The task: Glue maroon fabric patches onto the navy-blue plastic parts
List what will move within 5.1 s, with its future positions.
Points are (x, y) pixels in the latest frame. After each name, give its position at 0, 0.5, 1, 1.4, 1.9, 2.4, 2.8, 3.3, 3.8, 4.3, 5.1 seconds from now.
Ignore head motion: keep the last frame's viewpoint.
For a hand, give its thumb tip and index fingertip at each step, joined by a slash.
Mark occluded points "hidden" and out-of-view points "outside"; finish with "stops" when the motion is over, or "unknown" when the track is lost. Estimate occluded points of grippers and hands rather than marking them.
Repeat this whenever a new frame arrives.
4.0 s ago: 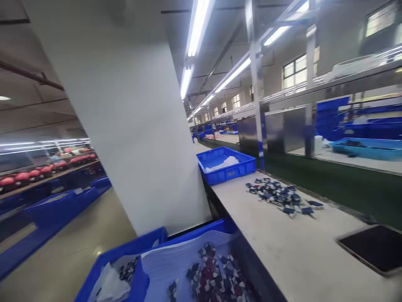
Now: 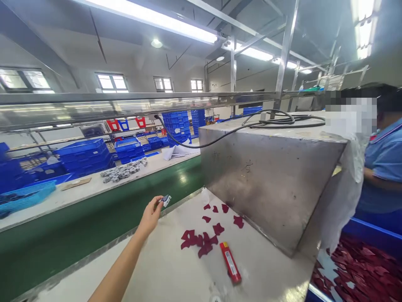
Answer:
navy-blue and grey plastic part: (166, 200) hidden hidden hidden hidden hidden outside outside outside outside outside
translucent glue bottle: (215, 298) (215, 298) (215, 298) (215, 298) outside outside outside outside outside outside outside
left hand: (165, 200)/(165, 201) outside unknown

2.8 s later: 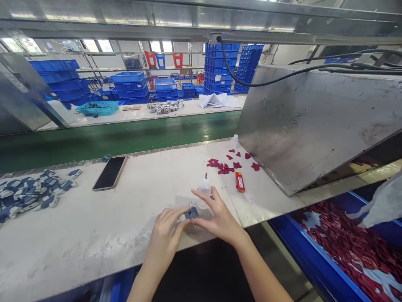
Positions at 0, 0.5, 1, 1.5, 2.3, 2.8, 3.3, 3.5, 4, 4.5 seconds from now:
translucent glue bottle: (205, 191) (224, 213) (214, 214) (214, 213) (218, 217) (219, 217) (210, 217) (209, 217) (209, 217) (214, 215)
right hand: (194, 218)/(193, 191) (208, 208)/(209, 200) (200, 211)/(201, 205) (201, 209)/(201, 204) (205, 212)/(205, 207) (205, 214)/(205, 209) (197, 214)/(198, 209) (196, 214)/(197, 210) (196, 215)/(196, 212) (204, 210)/(202, 212)

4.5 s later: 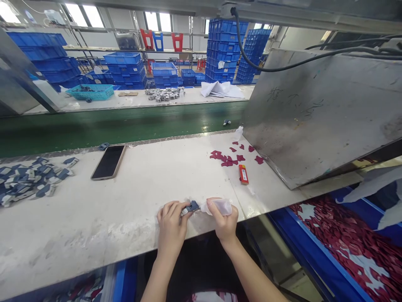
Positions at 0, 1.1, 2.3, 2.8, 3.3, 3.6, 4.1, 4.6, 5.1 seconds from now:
navy-blue and grey plastic part: (192, 206) (192, 200) (192, 200) (192, 200) (186, 198) (192, 202) (203, 205) stops
translucent glue bottle: (219, 206) (233, 182) (249, 173) stops
navy-blue and grey plastic part: (227, 123) (227, 123) (199, 142) (190, 153) stops
maroon fabric patch: hidden hidden hidden (216, 167) (217, 204) (219, 222) (205, 207) stops
left hand: (188, 212)/(190, 206) (188, 140)/(184, 138) (194, 144)/(195, 147) unknown
right hand: (209, 201)/(206, 203) (228, 180)/(234, 179) (236, 180)/(237, 176) (219, 170)/(214, 169) (217, 231)/(217, 209) (224, 221)/(221, 222) (210, 204)/(210, 206) (208, 204)/(207, 207) (209, 210)/(209, 212)

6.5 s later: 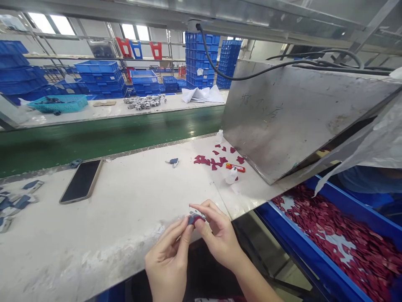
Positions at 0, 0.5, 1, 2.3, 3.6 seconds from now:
navy-blue and grey plastic part: (195, 218) (195, 221) (195, 220) (194, 218) (194, 230)
right hand: (195, 221)/(189, 207) (198, 224)/(191, 209) (197, 223)/(190, 211) (192, 222)/(188, 211) (188, 239)/(194, 223)

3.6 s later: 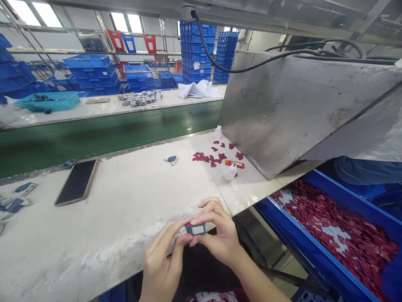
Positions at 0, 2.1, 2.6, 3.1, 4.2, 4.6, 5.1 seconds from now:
navy-blue and grey plastic part: (194, 229) (142, 225) (119, 221) (96, 216) stops
translucent glue bottle: (231, 172) (231, 172) (231, 172) (231, 172) (231, 185) (224, 184) (223, 194)
navy-blue and grey plastic part: (171, 159) (171, 159) (171, 159) (171, 159) (168, 202) (168, 209) (180, 210)
maroon fabric patch: (190, 225) (144, 223) (120, 219) (95, 215) stops
handful of maroon fabric patches: hidden hidden hidden (289, 179) (207, 173) stops
left hand: (185, 233)/(192, 226) (147, 224)/(140, 222) unknown

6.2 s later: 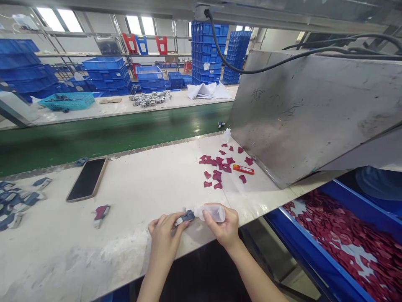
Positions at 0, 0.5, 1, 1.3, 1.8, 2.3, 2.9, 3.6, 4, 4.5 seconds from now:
translucent glue bottle: (212, 214) (215, 212) (219, 214) (215, 214) (209, 214) (208, 215) (212, 214) (224, 210) (202, 187) (194, 188)
navy-blue and grey plastic part: (221, 125) (221, 125) (221, 125) (221, 125) (221, 125) (221, 125) (221, 125) (221, 125) (221, 125) (149, 133)
left hand: (186, 221)/(186, 216) (187, 221)/(185, 217) (188, 220)/(186, 217) (187, 221)/(185, 216) (186, 222)/(184, 217) (185, 222)/(185, 216) (186, 222)/(186, 217) (187, 222)/(186, 219) (158, 184)/(153, 174) (151, 138)/(147, 137)
right hand: (205, 212)/(205, 209) (208, 210)/(206, 210) (214, 211)/(212, 218) (207, 214)/(205, 213) (201, 215)/(198, 214) (201, 214)/(198, 214) (204, 213)/(208, 225) (218, 208)/(215, 208) (196, 190)/(206, 182) (187, 187)/(191, 174)

